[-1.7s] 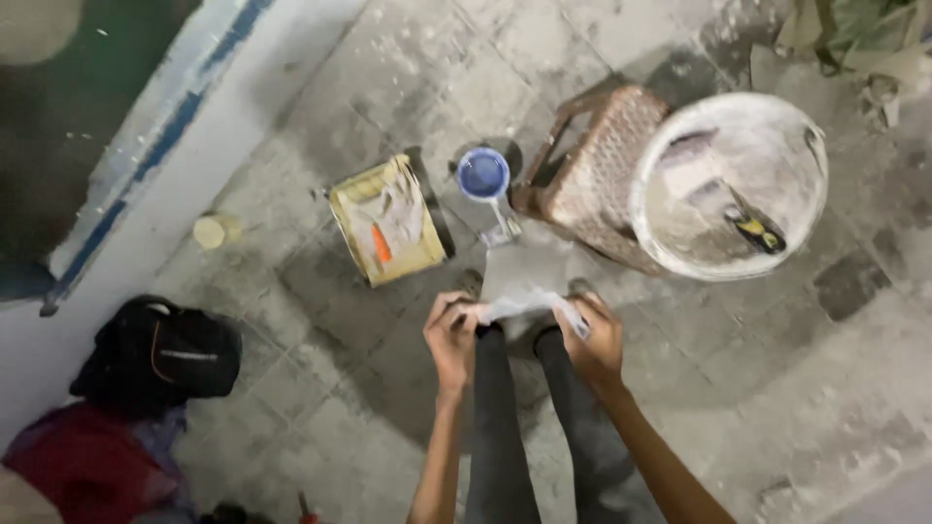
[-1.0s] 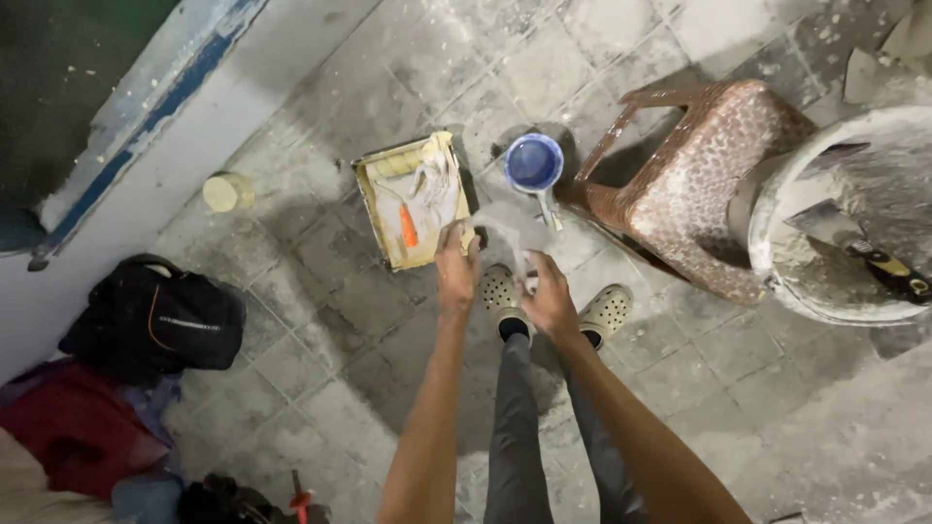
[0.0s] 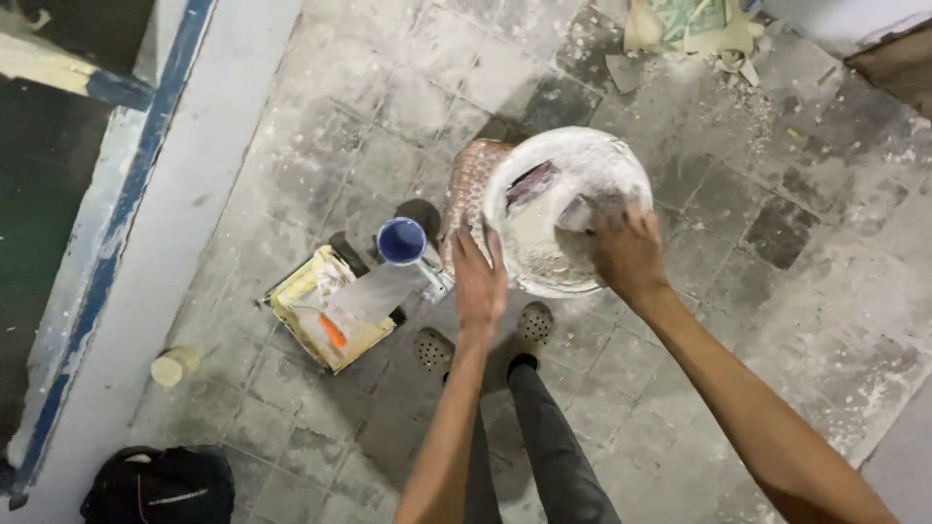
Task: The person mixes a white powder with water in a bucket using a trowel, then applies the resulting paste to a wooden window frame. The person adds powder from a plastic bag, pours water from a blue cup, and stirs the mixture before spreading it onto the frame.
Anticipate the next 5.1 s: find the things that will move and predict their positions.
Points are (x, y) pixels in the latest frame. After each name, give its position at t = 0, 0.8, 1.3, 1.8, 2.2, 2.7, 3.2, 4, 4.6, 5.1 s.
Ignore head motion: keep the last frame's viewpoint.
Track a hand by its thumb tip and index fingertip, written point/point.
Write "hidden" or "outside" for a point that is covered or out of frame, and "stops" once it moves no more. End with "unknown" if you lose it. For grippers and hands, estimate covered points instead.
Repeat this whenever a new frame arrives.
putty knife with black and yellow handle: (585, 215) (574, 222) (572, 236) (561, 222) (567, 220) (558, 243) (549, 244) (565, 229) (558, 251) (566, 231)
left hand: (492, 233)/(462, 217) (442, 225)/(473, 214) (497, 218)/(484, 216) (492, 213)/(481, 213) (487, 204)/(476, 207) (491, 205)/(478, 207) (490, 206)/(478, 208) (493, 211)/(482, 213) stops
right hand: (607, 248)/(595, 209) (586, 247)/(577, 223) (588, 260)/(577, 235) (575, 238)/(565, 224) (590, 246)/(572, 218) (572, 260)/(563, 231) (583, 267)/(564, 256) (594, 255)/(577, 229) (595, 263)/(571, 252) (606, 248)/(573, 224)

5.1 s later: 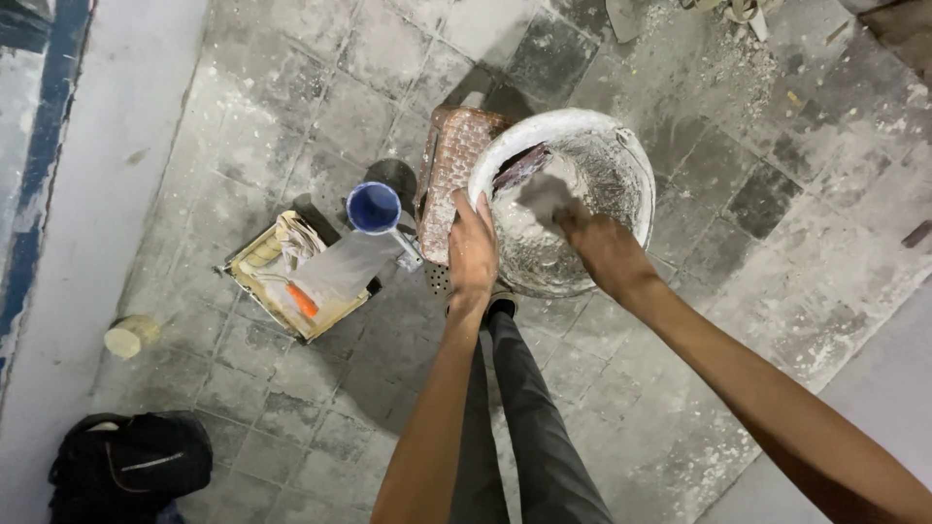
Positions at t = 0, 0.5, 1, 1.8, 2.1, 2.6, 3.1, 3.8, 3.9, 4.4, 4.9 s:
putty knife with black and yellow handle: (559, 217) (566, 208) (566, 218) (551, 240) (557, 236) (561, 250) (556, 260) (556, 235) (552, 242) (573, 242) (614, 240)
white plastic bucket: (561, 202) (607, 181) (582, 202) (573, 203) (575, 200) (579, 202) (576, 202) (581, 202) (581, 201) (584, 202) (669, 198)
left hand: (482, 199)/(466, 193) (510, 215)/(495, 156) (491, 198)/(473, 189) (486, 196)/(464, 188) (482, 190)/(462, 181) (490, 196)/(465, 184) (488, 196)/(464, 186) (489, 193)/(463, 182) (489, 190)/(465, 183) (493, 185)/(468, 178) (514, 208)/(493, 177)
right hand: (603, 240)/(568, 210) (606, 245)/(570, 200) (605, 249)/(576, 212) (577, 264)/(569, 248) (571, 255)/(572, 238) (583, 273)/(563, 246) (574, 279)/(563, 252) (570, 255)/(573, 245) (564, 266)/(559, 235) (587, 260)/(582, 238) (630, 260)/(619, 242)

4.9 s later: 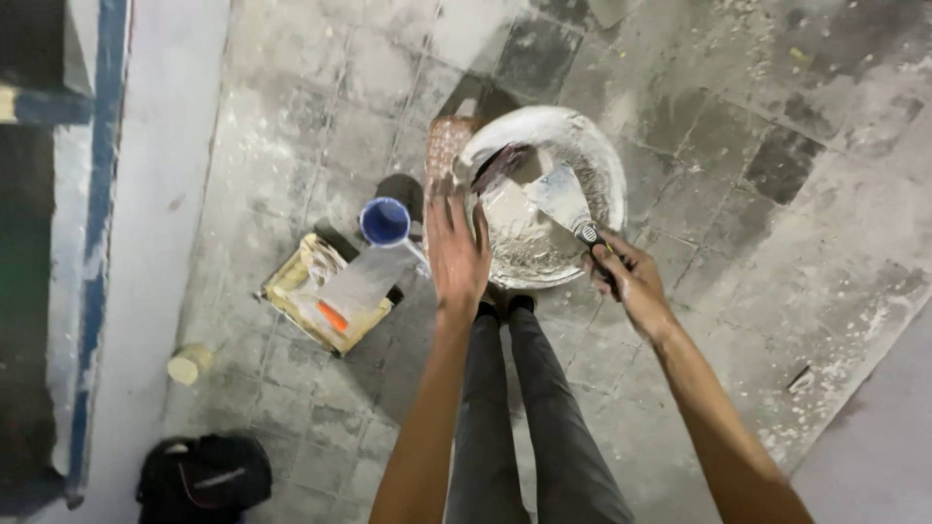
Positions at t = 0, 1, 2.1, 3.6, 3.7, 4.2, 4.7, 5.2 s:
putty knife with black and yellow handle: (584, 229) outside hidden hidden hidden hidden hidden hidden
left hand: (477, 208)/(454, 182) outside unknown
right hand: (599, 246)/(592, 230) outside unknown

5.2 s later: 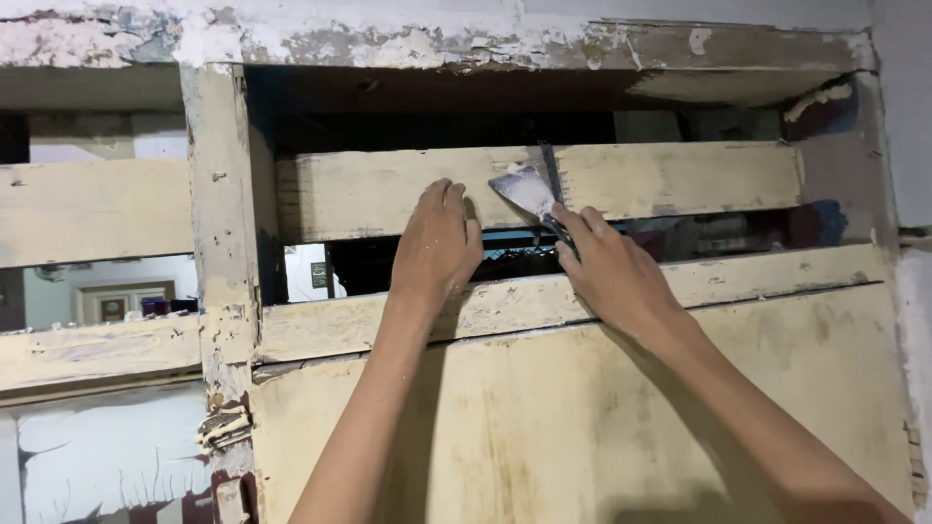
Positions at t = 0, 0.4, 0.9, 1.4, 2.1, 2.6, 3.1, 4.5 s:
putty knife with black and yellow handle: (545, 213) (532, 212) (529, 213) (517, 211) (516, 211) (509, 214) (507, 211) (489, 213)
left hand: (467, 221)/(454, 187) (457, 218)/(445, 186) (462, 217)/(449, 187) (449, 216)/(434, 186) (461, 231)/(446, 187) (456, 236)/(435, 200) (455, 230)/(434, 195) (443, 232)/(418, 200)
right hand: (563, 245)/(564, 207) (542, 246)/(548, 204) (535, 251)/(543, 207) (525, 247)/(530, 206) (523, 252)/(530, 207) (516, 251)/(524, 209) (515, 249)/(522, 210) (497, 248)/(501, 204)

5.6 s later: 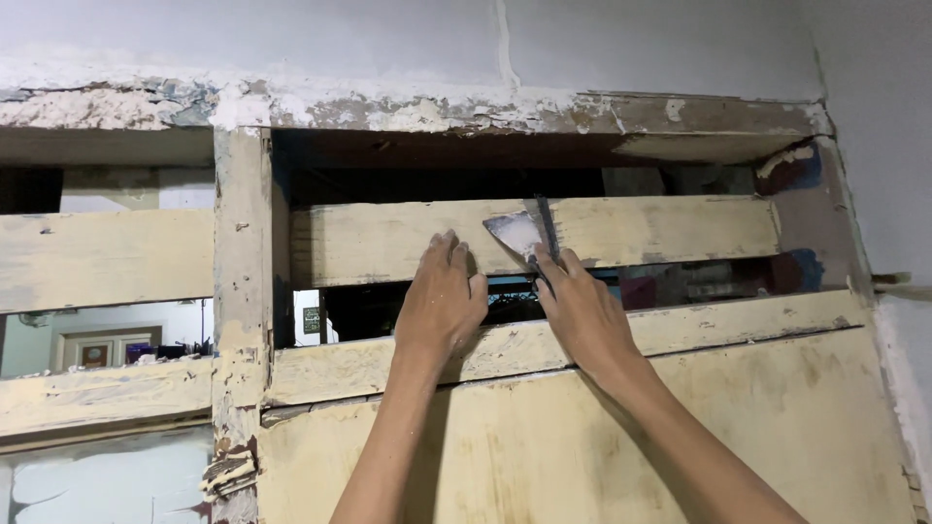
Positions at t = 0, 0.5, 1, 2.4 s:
putty knife with black and yellow handle: (532, 255) (534, 270) (526, 262) outside
left hand: (475, 276)/(454, 243) (478, 281)/(458, 251) (472, 283)/(450, 253) outside
right hand: (540, 283)/(544, 247) (543, 300)/(546, 262) (536, 290)/(539, 254) outside

